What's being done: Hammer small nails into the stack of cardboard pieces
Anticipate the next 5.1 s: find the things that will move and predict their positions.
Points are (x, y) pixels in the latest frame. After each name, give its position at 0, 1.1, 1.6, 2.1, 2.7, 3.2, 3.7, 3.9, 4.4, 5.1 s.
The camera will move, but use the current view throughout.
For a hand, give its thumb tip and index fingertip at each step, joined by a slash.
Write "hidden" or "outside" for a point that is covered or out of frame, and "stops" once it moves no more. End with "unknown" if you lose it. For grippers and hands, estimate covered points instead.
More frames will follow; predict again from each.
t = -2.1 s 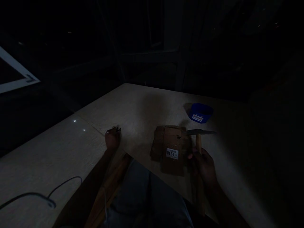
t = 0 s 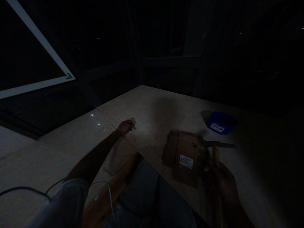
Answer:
wooden-handled hammer: (216, 163) (215, 164) (212, 163) (211, 163) (211, 163) (214, 158) (209, 155) (207, 155) (203, 156) (204, 155)
small dark nail: (132, 125) (190, 138) (193, 143) (193, 143) (193, 143) (191, 143) hidden hidden hidden hidden
left hand: (133, 128)/(133, 129) (189, 141)/(187, 138) (191, 144)/(191, 141) (190, 144)/(192, 142) (190, 145)/(191, 140) (191, 146)/(191, 140) (189, 146)/(190, 140) (189, 145)/(190, 138) (188, 145)/(188, 137) (188, 145)/(190, 139)
right hand: (208, 159)/(208, 168) (207, 159)/(206, 161) (204, 160)/(204, 161) (202, 160)/(203, 160) (202, 160)/(203, 161) (214, 158)/(208, 170) (207, 156)/(203, 163) (205, 156)/(202, 164) (203, 157)/(199, 163) (203, 154)/(199, 161)

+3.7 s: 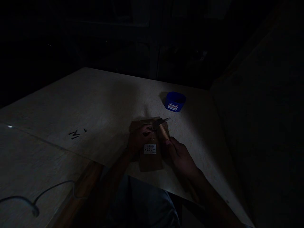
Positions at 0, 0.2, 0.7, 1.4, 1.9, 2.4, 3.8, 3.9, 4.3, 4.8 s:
wooden-handled hammer: (168, 139) (166, 140) (164, 141) (164, 140) (174, 137) (174, 141) (175, 144) stops
small dark nail: hidden hidden hidden hidden hidden hidden hidden hidden (77, 137) (134, 132)
left hand: (152, 133)/(152, 127) (152, 132)/(152, 124) (151, 132)/(150, 124) (151, 132)/(152, 126) (155, 133)/(155, 127) (155, 131)/(156, 129) (71, 144)/(75, 138) unknown
right hand: (166, 141)/(164, 148) (165, 142)/(163, 150) (164, 142)/(161, 149) (164, 140)/(161, 147) (173, 133)/(169, 138) (171, 137)/(168, 144) (169, 141)/(164, 147) (169, 141)/(165, 147) (169, 140)/(165, 147) (169, 140)/(167, 145)

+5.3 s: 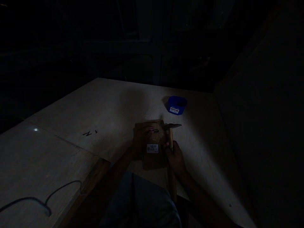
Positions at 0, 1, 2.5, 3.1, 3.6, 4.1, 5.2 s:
wooden-handled hammer: (171, 144) (170, 142) (167, 137) (168, 138) (171, 139) (174, 142) (175, 142)
left hand: (152, 131)/(154, 128) (152, 133)/(154, 130) (153, 134)/(153, 127) (156, 133)/(157, 131) (156, 136)/(156, 128) (152, 144)/(146, 126) (87, 138)/(88, 134)

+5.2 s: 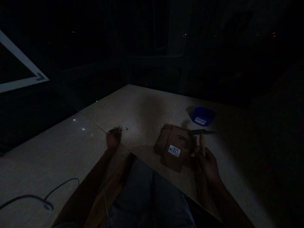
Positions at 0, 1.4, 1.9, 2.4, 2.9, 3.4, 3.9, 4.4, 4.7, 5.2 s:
wooden-handled hammer: (202, 151) (203, 151) (197, 151) (196, 152) (196, 152) (197, 151) (192, 147) (190, 146) (193, 147) (196, 153)
small dark nail: hidden (166, 131) (178, 135) (179, 135) (180, 135) (179, 135) (179, 135) (178, 135) (178, 135) (181, 135)
left hand: (121, 132)/(121, 129) (165, 130)/(165, 128) (177, 135)/(178, 131) (177, 135)/(179, 133) (177, 136)/(179, 136) (178, 137)/(178, 131) (178, 138)/(178, 132) (177, 138)/(178, 133) (178, 137)/(179, 134) (180, 138)/(182, 136)
right hand: (195, 148)/(196, 151) (196, 147)/(196, 149) (189, 149)/(191, 151) (188, 151)/(190, 151) (188, 151)/(190, 151) (192, 148)/(190, 151) (188, 144)/(187, 152) (186, 145)/(184, 148) (189, 146)/(187, 151) (194, 147)/(189, 151)

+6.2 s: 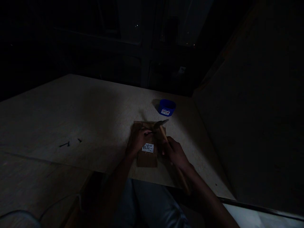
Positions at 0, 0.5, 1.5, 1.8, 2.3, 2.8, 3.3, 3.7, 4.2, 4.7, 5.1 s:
wooden-handled hammer: (166, 141) (167, 140) (173, 143) (173, 143) (176, 142) (175, 143) (175, 143) (174, 142) (173, 142) stops
small dark nail: (63, 144) (63, 144) (63, 144) (63, 144) (63, 144) (79, 139) (96, 132) (142, 131) (148, 131) stops
left hand: (152, 134)/(153, 132) (152, 133)/(153, 132) (152, 134)/(153, 132) (150, 134)/(151, 128) (96, 140)/(95, 134) unknown
right hand: (163, 140)/(162, 145) (163, 140)/(163, 146) (170, 137)/(170, 141) (170, 137)/(170, 141) (171, 139)/(173, 145) (170, 140)/(173, 144) (170, 138)/(172, 144) (170, 138)/(171, 143) (169, 137)/(170, 143) stops

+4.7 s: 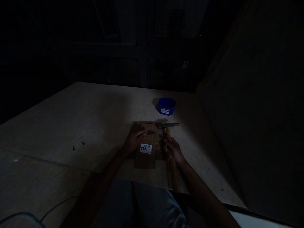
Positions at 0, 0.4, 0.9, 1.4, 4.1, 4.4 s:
wooden-handled hammer: (169, 142) (169, 143) (169, 143) (155, 144) (174, 140) (172, 143)
left hand: (145, 133)/(148, 131) (145, 134)/(147, 131) (145, 135)/(147, 131) (146, 136)/(145, 129) (91, 148)/(91, 143) (73, 151)/(75, 150)
right hand: (164, 139)/(166, 143) (164, 139)/(166, 143) (165, 139)/(165, 144) (153, 144)/(152, 150) (171, 136)/(169, 137) (169, 141)/(168, 137)

